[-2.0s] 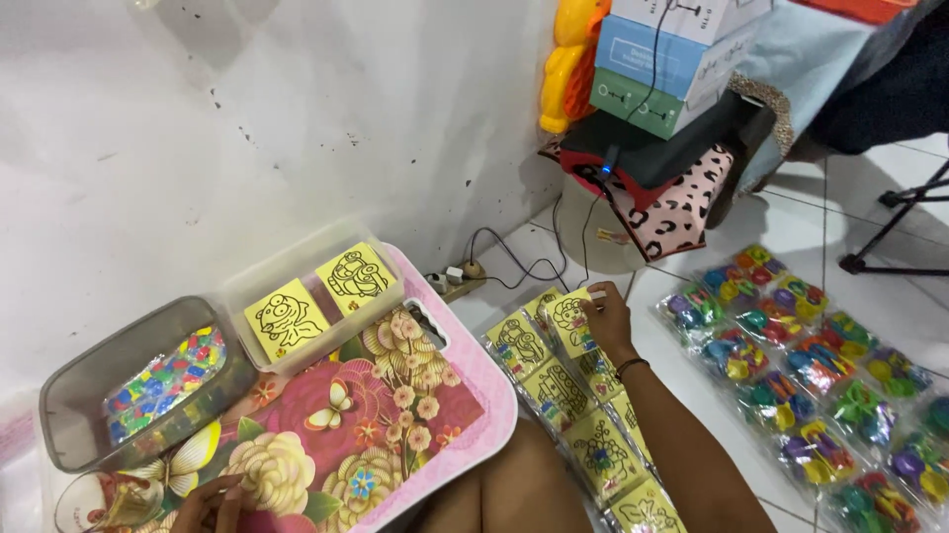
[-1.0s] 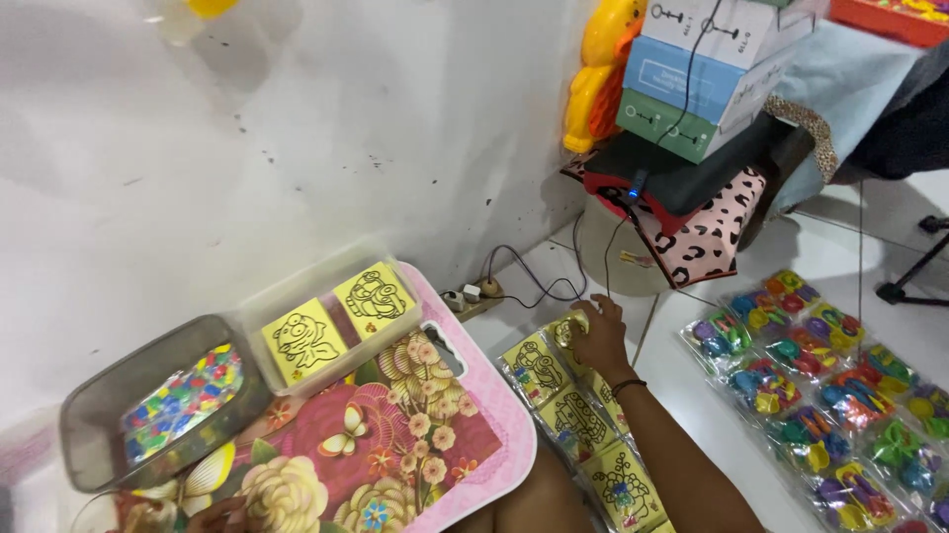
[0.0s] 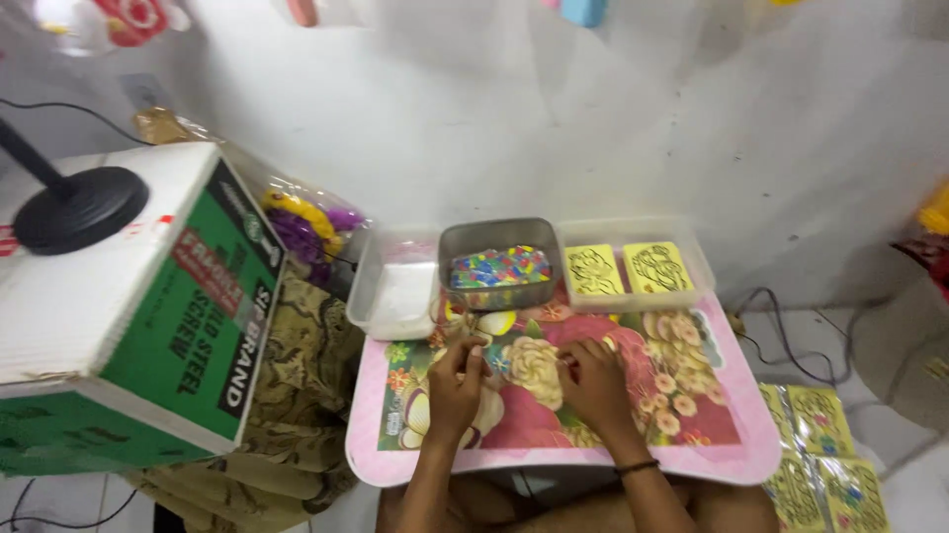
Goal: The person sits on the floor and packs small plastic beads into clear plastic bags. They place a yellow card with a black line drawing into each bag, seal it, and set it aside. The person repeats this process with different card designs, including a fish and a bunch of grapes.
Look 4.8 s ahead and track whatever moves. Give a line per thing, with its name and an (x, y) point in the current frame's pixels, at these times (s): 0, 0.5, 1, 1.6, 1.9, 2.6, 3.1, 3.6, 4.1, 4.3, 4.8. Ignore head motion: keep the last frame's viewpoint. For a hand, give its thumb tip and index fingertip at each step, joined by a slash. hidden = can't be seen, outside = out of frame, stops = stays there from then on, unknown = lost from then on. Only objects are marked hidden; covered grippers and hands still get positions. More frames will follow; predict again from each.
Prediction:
clear plastic bag: hidden hidden (412, 279) (405, 241) (498, 256) (560, 368) (547, 358) (546, 362) (550, 354) stops
left hand: (475, 352)/(486, 344) (416, 274)/(410, 284) (405, 292)/(400, 290) (408, 251)/(403, 248) (479, 284)/(480, 281) (543, 384)/(536, 382) (525, 370)/(528, 337) (518, 364)/(517, 366) (517, 365)/(521, 333) (526, 364)/(533, 358) (521, 356)/(520, 368)
right hand: (560, 365)/(561, 359) (561, 364)/(560, 359) (564, 364)/(565, 358) (565, 368)/(564, 362) (570, 367)/(568, 361) (597, 355)/(574, 323) (583, 366)/(596, 318) (571, 372)/(591, 317) (574, 363)/(591, 326) (575, 362)/(591, 333) (589, 356)/(578, 359)

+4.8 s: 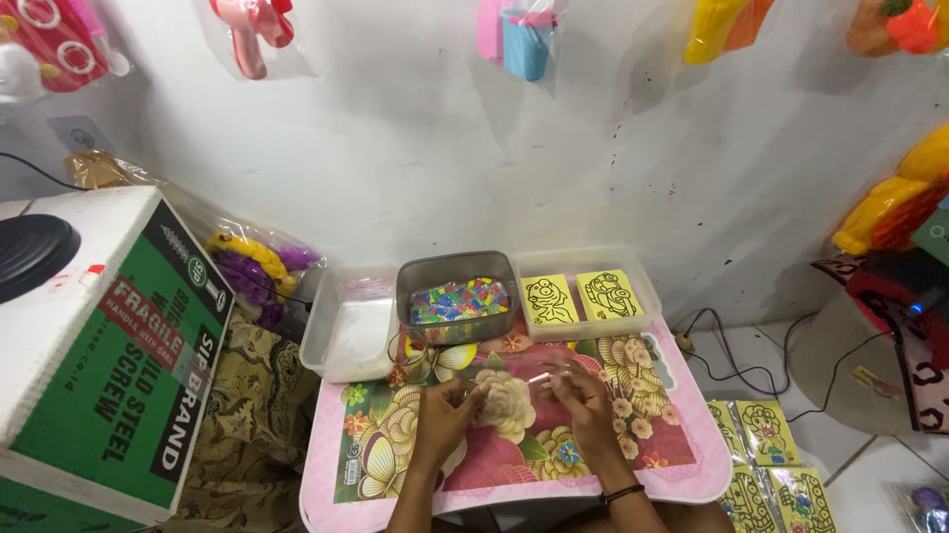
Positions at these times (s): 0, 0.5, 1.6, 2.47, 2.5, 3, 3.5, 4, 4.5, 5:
yellow card with fish drawing: (549, 299) (549, 299) (549, 299) (558, 291) (560, 292) (597, 282) (582, 352) (581, 358) (578, 365) (570, 378)
left hand: (487, 388)/(486, 400) (472, 381)/(479, 394) (467, 379)/(476, 386) (469, 381)/(478, 389) (469, 382)/(478, 388) (466, 381)/(475, 385) (466, 381)/(472, 387) (473, 383)/(478, 391) (476, 383)/(481, 389) (493, 394)/(496, 397)
right hand: (552, 382)/(542, 386) (579, 374)/(556, 367) (582, 298)/(599, 301) (578, 301)/(588, 304) (577, 302)/(588, 302) (615, 293)/(613, 284) (601, 362)/(615, 328) (603, 362)/(617, 327) (597, 366)/(607, 330) (590, 374)/(594, 332)

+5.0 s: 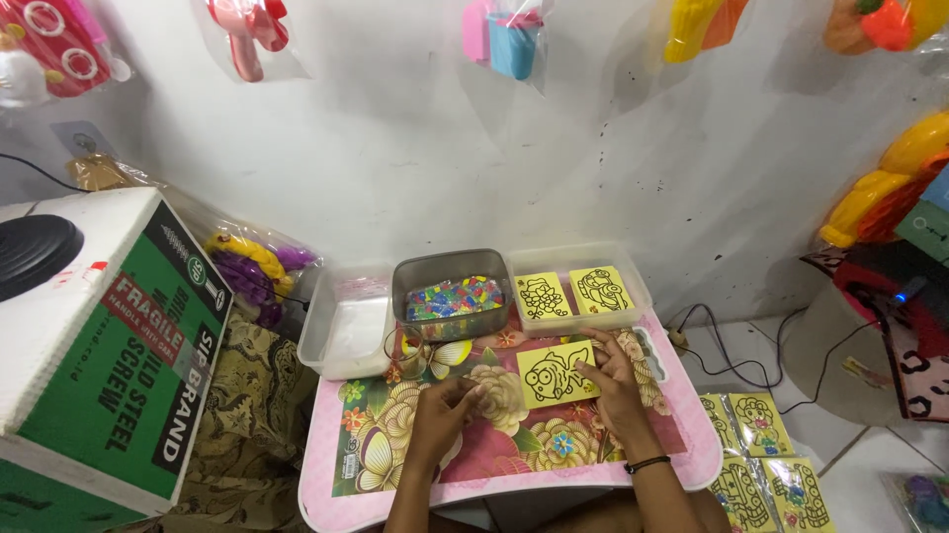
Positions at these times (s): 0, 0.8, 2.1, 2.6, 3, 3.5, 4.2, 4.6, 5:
clear plastic bag: (512, 383) (518, 389) (513, 393) (505, 385) (506, 385) (507, 384) (506, 379) (499, 384) (490, 389)
yellow card with fish drawing: (558, 375) (533, 387) (492, 396) (481, 388) stops
left hand: (483, 392)/(486, 395) (488, 397)/(490, 397) (484, 396)/(486, 400) (472, 388)/(474, 389) (473, 388)/(475, 389) (474, 389)/(476, 390) (472, 384)/(476, 389) (473, 386)/(475, 386) (471, 383)/(473, 378)
right hand: (578, 371)/(581, 330) (557, 385)/(568, 331) (556, 391)/(553, 344) (562, 373)/(568, 335) (555, 386)/(563, 335) (560, 382)/(569, 337) (580, 359)/(579, 335) (480, 337)/(469, 312) (438, 354)/(417, 343)

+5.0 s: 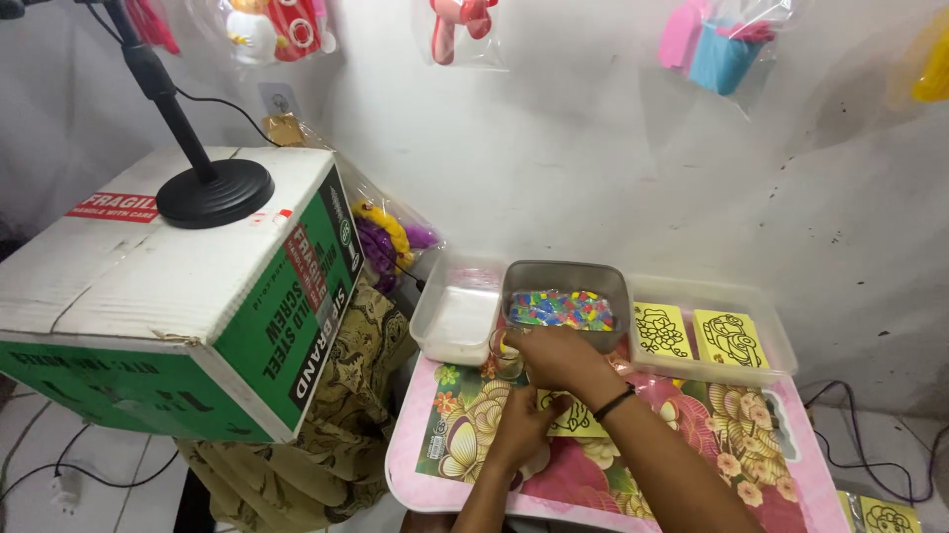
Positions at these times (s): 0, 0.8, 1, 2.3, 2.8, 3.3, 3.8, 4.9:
thin wooden stick: hidden hidden (520, 352) (681, 393) (687, 416) (692, 404) (685, 408) (646, 412)
right hand: (538, 364)/(518, 348) (524, 353)/(522, 348) (533, 351)/(529, 350) (691, 411)/(691, 403) (698, 429)/(703, 428) (685, 408)/(684, 402) (677, 413)/(678, 406) (664, 430)/(655, 417)

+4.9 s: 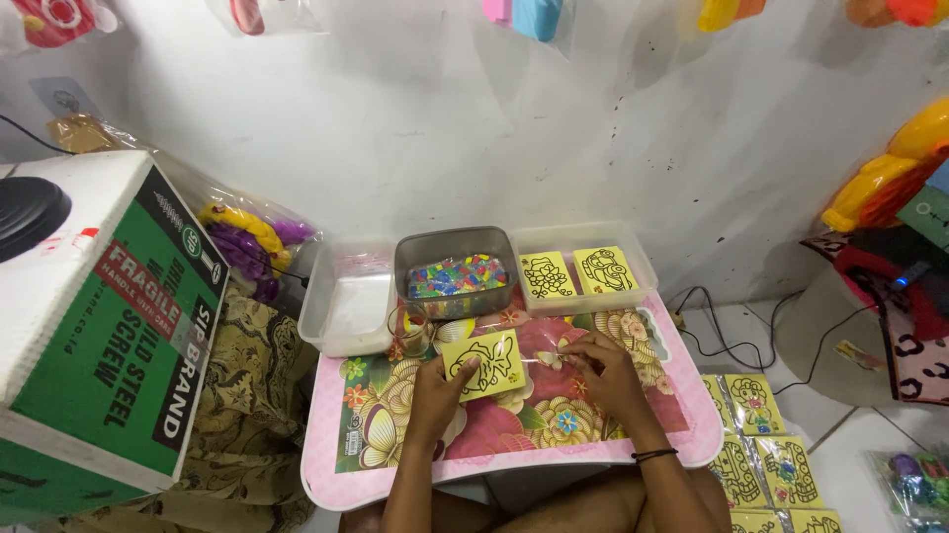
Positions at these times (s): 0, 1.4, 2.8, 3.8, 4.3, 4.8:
right hand: (570, 363)/(559, 354) (535, 367)/(550, 324) (537, 373)/(541, 311) (539, 364)/(566, 304) (525, 383)/(554, 308) (528, 374)/(554, 309)

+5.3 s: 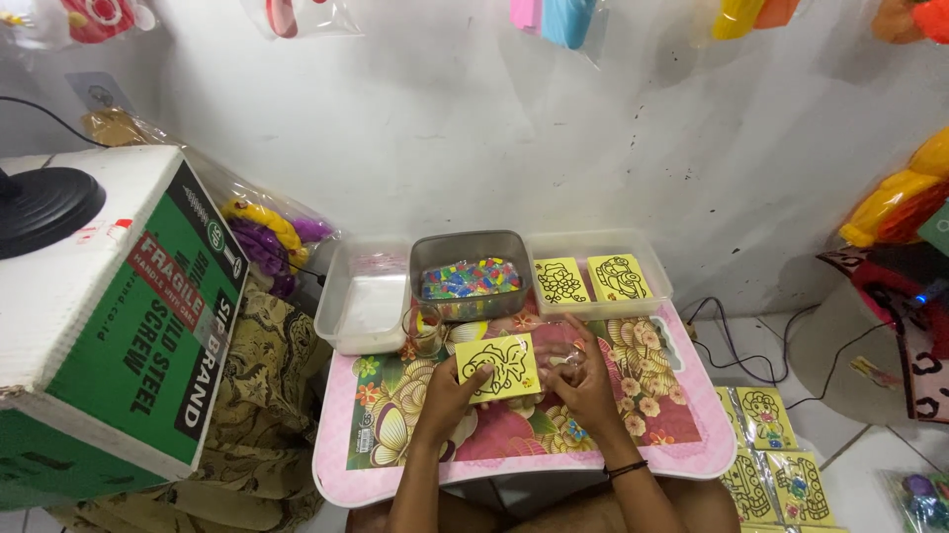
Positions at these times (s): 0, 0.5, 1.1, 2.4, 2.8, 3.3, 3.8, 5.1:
right hand: (544, 375)/(568, 315) (541, 378)/(564, 318) (532, 396)/(551, 327) (543, 373)/(562, 323) (541, 375)/(557, 327) (540, 382)/(555, 324) (552, 370)/(573, 318) (446, 283)/(487, 297)

